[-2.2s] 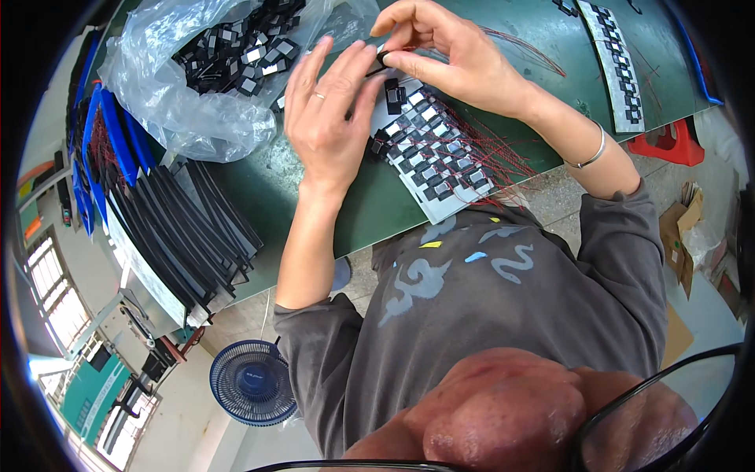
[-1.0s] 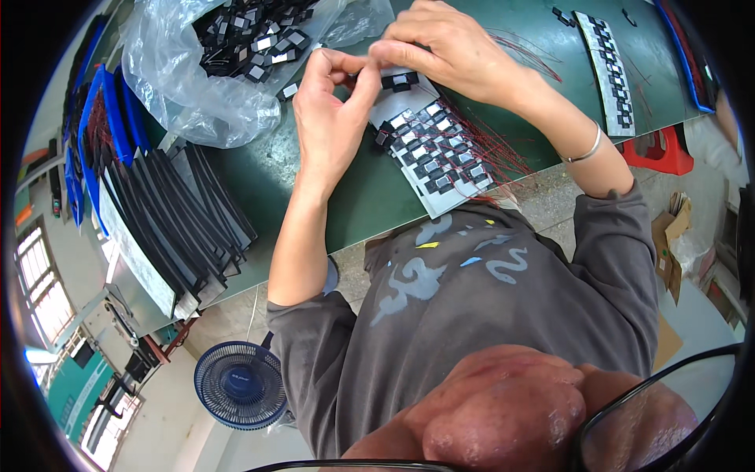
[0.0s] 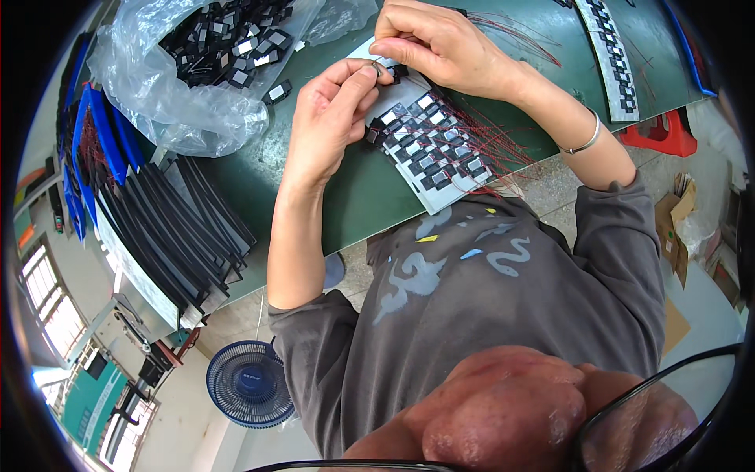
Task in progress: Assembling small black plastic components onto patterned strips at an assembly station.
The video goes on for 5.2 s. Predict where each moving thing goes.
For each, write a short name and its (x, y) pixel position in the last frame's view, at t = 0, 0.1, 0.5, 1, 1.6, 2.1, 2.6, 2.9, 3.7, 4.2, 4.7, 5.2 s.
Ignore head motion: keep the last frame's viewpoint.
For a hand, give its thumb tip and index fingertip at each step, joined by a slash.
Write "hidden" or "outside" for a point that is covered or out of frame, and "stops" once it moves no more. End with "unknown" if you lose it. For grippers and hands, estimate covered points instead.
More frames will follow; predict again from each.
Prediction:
small black module with red wires: (379, 71) (379, 71) (369, 67) (363, 50) (369, 20) (374, 44) (371, 52) (363, 45) hidden hidden hidden hidden
black plastic frame cover: (277, 92) (277, 92) (277, 92) hidden hidden (362, 54) (361, 50) (361, 48) hidden hidden hidden hidden
small black module with red wires: (399, 72) (399, 72) (399, 72) (399, 72) (399, 72) (399, 72) (399, 72) (399, 72) (353, 45) (379, 64) (386, 68) (378, 58)
left hand: (373, 68)/(389, 79) (372, 67)/(389, 77) (361, 64)/(374, 71) (282, 87)/(274, 80) (361, 59)/(360, 34) (368, 66)/(359, 34) (365, 64)/(360, 36) (361, 62)/(351, 48) (352, 59)/(336, 53) (373, 72)/(386, 62) (384, 67)/(394, 71) (350, 57)/(342, 53)
right hand: (384, 47)/(395, 41) (384, 46)/(395, 40) (377, 50)/(379, 43) (389, 25)/(392, 27) (409, 6)/(386, 16) (382, 34)/(375, 37) (378, 37)/(368, 24) (381, 45)/(366, 16) (434, 23)/outside (395, 43)/(402, 38) (401, 51)/(404, 43) (399, 47)/(395, 41)

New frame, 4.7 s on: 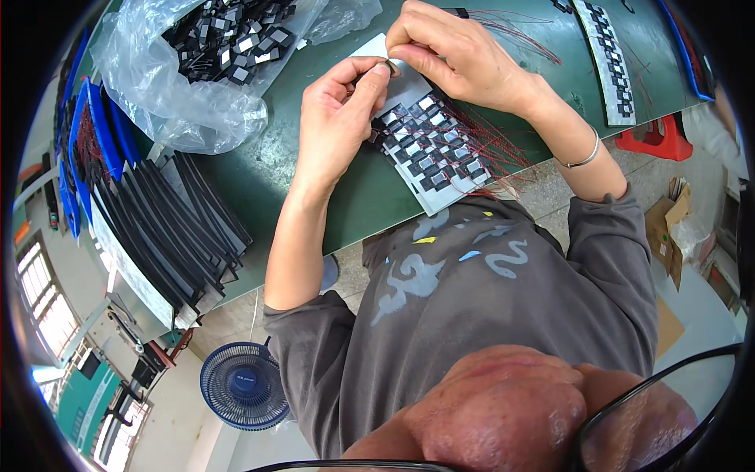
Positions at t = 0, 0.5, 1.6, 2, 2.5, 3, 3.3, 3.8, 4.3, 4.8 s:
small black module with red wires: (388, 68) (382, 58) (381, 24) (384, 52) (372, 47) (443, 7) hidden hidden hidden hidden
black plastic frame cover: hidden hidden (370, 46) (372, 62) (372, 53) (442, 9) hidden hidden hidden hidden
small black module with red wires: (377, 135) (377, 135) (377, 135) (377, 135) (377, 135) (377, 135) (377, 131) (353, 91) (381, 79) (382, 79)
left hand: (385, 68)/(395, 72) (351, 57)/(343, 54) (363, 65)/(357, 33) (380, 73)/(377, 37) (369, 67)/(362, 47) (344, 97)/(337, 98) (364, 128)/(346, 125) (356, 98)/(346, 100) (373, 79)/(392, 76) (378, 78)/(393, 85)
right hand: (403, 52)/(406, 45) (400, 48)/(396, 42) (415, 8)/(398, 16) (396, 43)/(391, 45) (392, 52)/(382, 28) (452, 25)/(450, 2) (452, 21)/outside (436, 9)/outside (385, 47)/(393, 41) (388, 51)/(396, 48)

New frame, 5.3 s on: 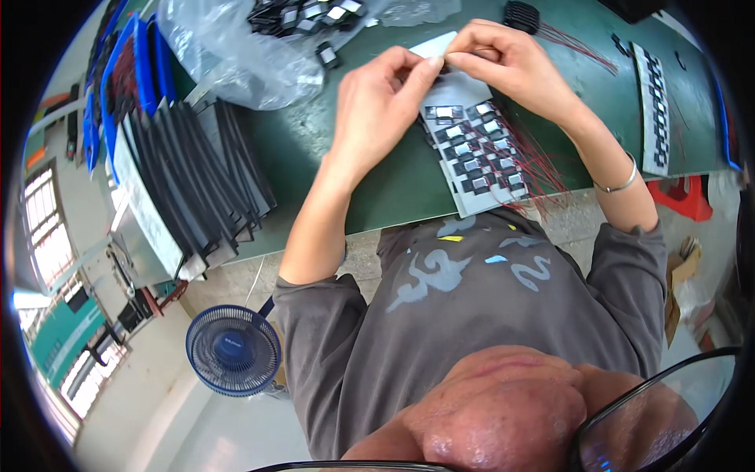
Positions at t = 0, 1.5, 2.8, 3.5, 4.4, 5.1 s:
small black module with red wires: (444, 65) (444, 45) hidden hidden hidden hidden
black plastic frame cover: (328, 55) (429, 49) hidden hidden hidden hidden
small black module with red wires: (445, 113) (445, 113) (438, 99) (436, 73) (440, 76) (430, 57)
left hand: (423, 60)/(412, 73) (423, 63)/(426, 30) (435, 100)/(405, 48) (429, 71)/(443, 69) (436, 74)/(449, 83) (354, 13)/(355, 4)
right hand: (456, 60)/(457, 61) (455, 36)/(447, 41) (522, 35)/(536, 30) (455, 51)/(461, 48) (456, 62)/(462, 57) (455, 52)/(455, 57)

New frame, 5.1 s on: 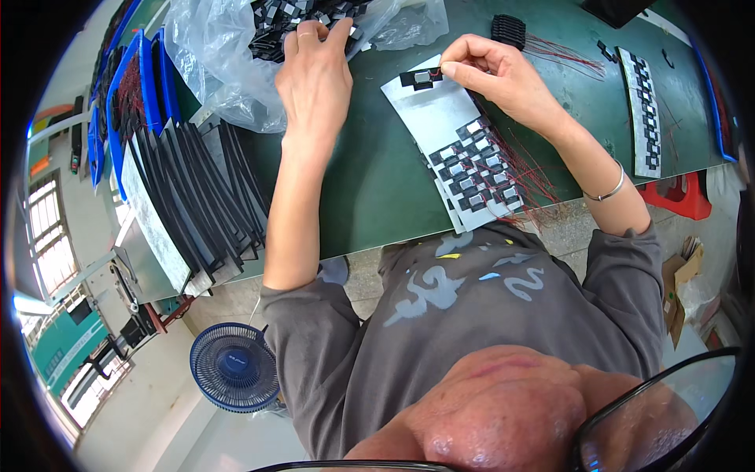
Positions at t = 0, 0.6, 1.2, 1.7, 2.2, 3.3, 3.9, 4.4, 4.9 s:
small black module with red wires: (421, 78) (425, 59) (444, 77) (433, 67) (432, 70) (435, 64) (490, 59) hidden hidden
black plastic frame cover: hidden (413, 79) (411, 71) (407, 75) (403, 77) hidden (488, 60) hidden hidden
small black module with red wires: hidden hidden hidden hidden hidden hidden hidden (423, 64) (409, 68)
left hand: (348, 37)/(349, 29) (409, 84)/(405, 65) (414, 86)/(413, 51) (422, 85)/(406, 59) (420, 87)/(407, 62) (421, 89)/(424, 61) (453, 115)/(420, 64) (416, 70)/(406, 61) (403, 71)/(403, 62)
right hand: (444, 72)/(444, 77) (452, 46)/(441, 56) (445, 60)/(446, 63) (445, 65)/(444, 66) (443, 64)/(438, 68) (441, 73)/(435, 55) (497, 72)/(499, 56) (498, 42)/(511, 33) (435, 78)/(436, 68)

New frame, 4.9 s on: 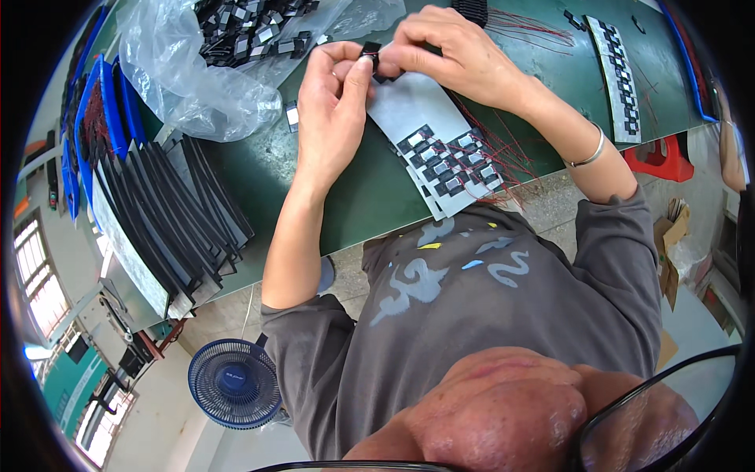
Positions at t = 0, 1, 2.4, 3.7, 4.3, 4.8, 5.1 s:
small black module with red wires: (370, 54) (383, 75) (394, 33) hidden hidden hidden hidden
black plastic frame cover: (291, 116) (291, 116) (347, 39) hidden hidden hidden hidden
small black module with red wires: (385, 76) (385, 76) (385, 76) (375, 62) (399, 72) (408, 79) (402, 75)
left hand: (365, 58)/(364, 50) (382, 76)/(391, 85) (358, 58)/(355, 27) (380, 67)/(355, 53) (391, 70)/(401, 69) (409, 80)/(418, 92) (400, 76)/(411, 87)
right hand: (399, 61)/(399, 52) (397, 66)/(399, 62) (414, 20)/(409, 24) (468, 30)/(478, 20) (408, 51)/(418, 48) (413, 61)/(422, 56) (410, 61)/(412, 57)

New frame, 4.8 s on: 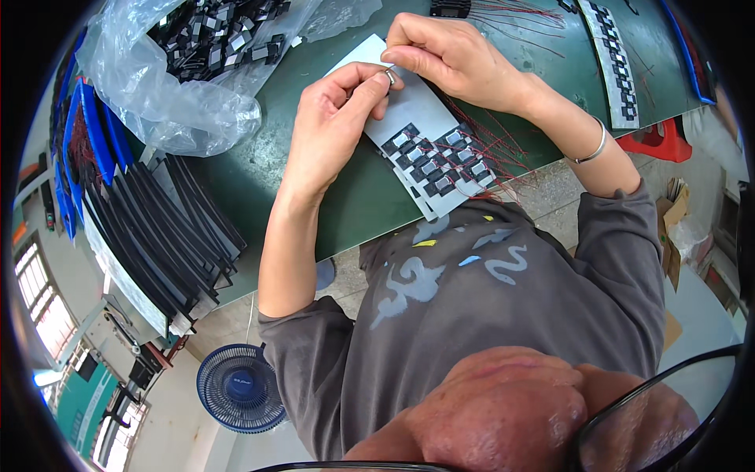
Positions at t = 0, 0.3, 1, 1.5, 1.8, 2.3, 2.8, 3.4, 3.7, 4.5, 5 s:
small black module with red wires: (388, 77) (382, 73) (372, 47) (373, 40) (373, 47) (376, 29) (382, 49) (393, 68) (442, 13) hidden hidden
black plastic frame cover: hidden hidden hidden (353, 62) (350, 60) (316, 47) (372, 58) (392, 70) (441, 14) hidden hidden
black plastic frame cover: hidden hidden hidden (413, 47) (418, 69) (423, 109) stops
small black module with red wires: hidden hidden hidden hidden hidden hidden hidden (400, 139) (387, 118) (351, 65) (377, 76)
left hand: (388, 79)/(400, 90) (379, 75)/(392, 86) (259, 49)/(256, 35) (343, 60)/(344, 45) (342, 57)/(352, 38) (343, 61)/(332, 27) (379, 70)/(374, 36) (378, 62)/(376, 72) (418, 120)/(376, 108) (348, 62)/(362, 58) (374, 77)/(390, 84)
right hand: (391, 58)/(401, 51) (388, 58)/(391, 53) (402, 34)/(401, 40) (400, 22)/(392, 37) (398, 26)/(393, 44) (401, 13)/(396, 21) (394, 43)/(388, 47) (405, 66)/(397, 42) (460, 21)/(470, 14) (374, 55)/(373, 48) (385, 50)/(395, 43)

